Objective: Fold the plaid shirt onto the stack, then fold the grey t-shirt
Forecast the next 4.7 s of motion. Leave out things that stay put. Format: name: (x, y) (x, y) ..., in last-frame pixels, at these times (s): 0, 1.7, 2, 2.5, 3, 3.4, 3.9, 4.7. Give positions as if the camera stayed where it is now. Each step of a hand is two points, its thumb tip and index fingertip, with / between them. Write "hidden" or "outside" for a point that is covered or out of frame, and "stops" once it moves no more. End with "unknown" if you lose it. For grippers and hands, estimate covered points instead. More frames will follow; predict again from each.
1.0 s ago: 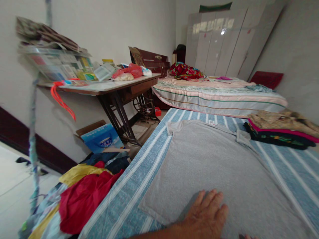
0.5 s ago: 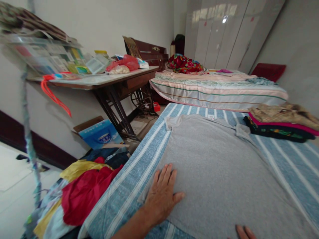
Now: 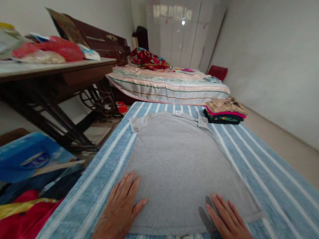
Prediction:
grey t-shirt: (177, 169) (177, 152) (174, 146) (173, 140) stops
left hand: (144, 199)/(141, 179) (164, 165)/(164, 151) (191, 137)/(187, 130) (194, 129)/(188, 124) unknown

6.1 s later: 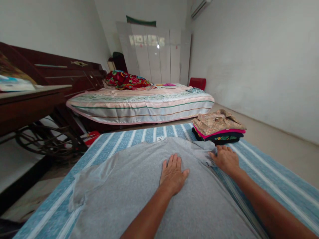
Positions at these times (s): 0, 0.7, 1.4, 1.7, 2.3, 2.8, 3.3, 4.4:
grey t-shirt: (159, 189) (166, 186) (167, 185) (168, 185) (168, 185) (167, 187) (169, 189) (169, 192)
left hand: (188, 170)/(180, 158) (187, 147)/(185, 146) (184, 143)/(184, 140) (186, 141)/(186, 142) (187, 140)/(186, 140) (190, 143)/(189, 145) (193, 147)/(191, 144) (195, 148)/(191, 144)
right hand: (210, 153)/(217, 151) (209, 151)/(210, 153) (214, 149)/(212, 138) (215, 146)/(214, 139) (222, 149)/(218, 142) (213, 152)/(216, 155) (217, 148)/(218, 150) (204, 161)/(201, 156)

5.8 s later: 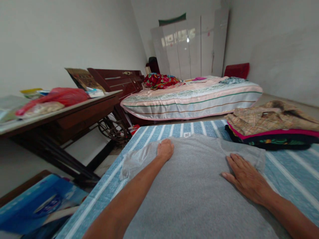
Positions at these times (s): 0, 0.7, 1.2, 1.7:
left hand: (172, 145)/(171, 143) (172, 145)/(167, 142) (171, 144)/(164, 141) (169, 146)/(162, 142)

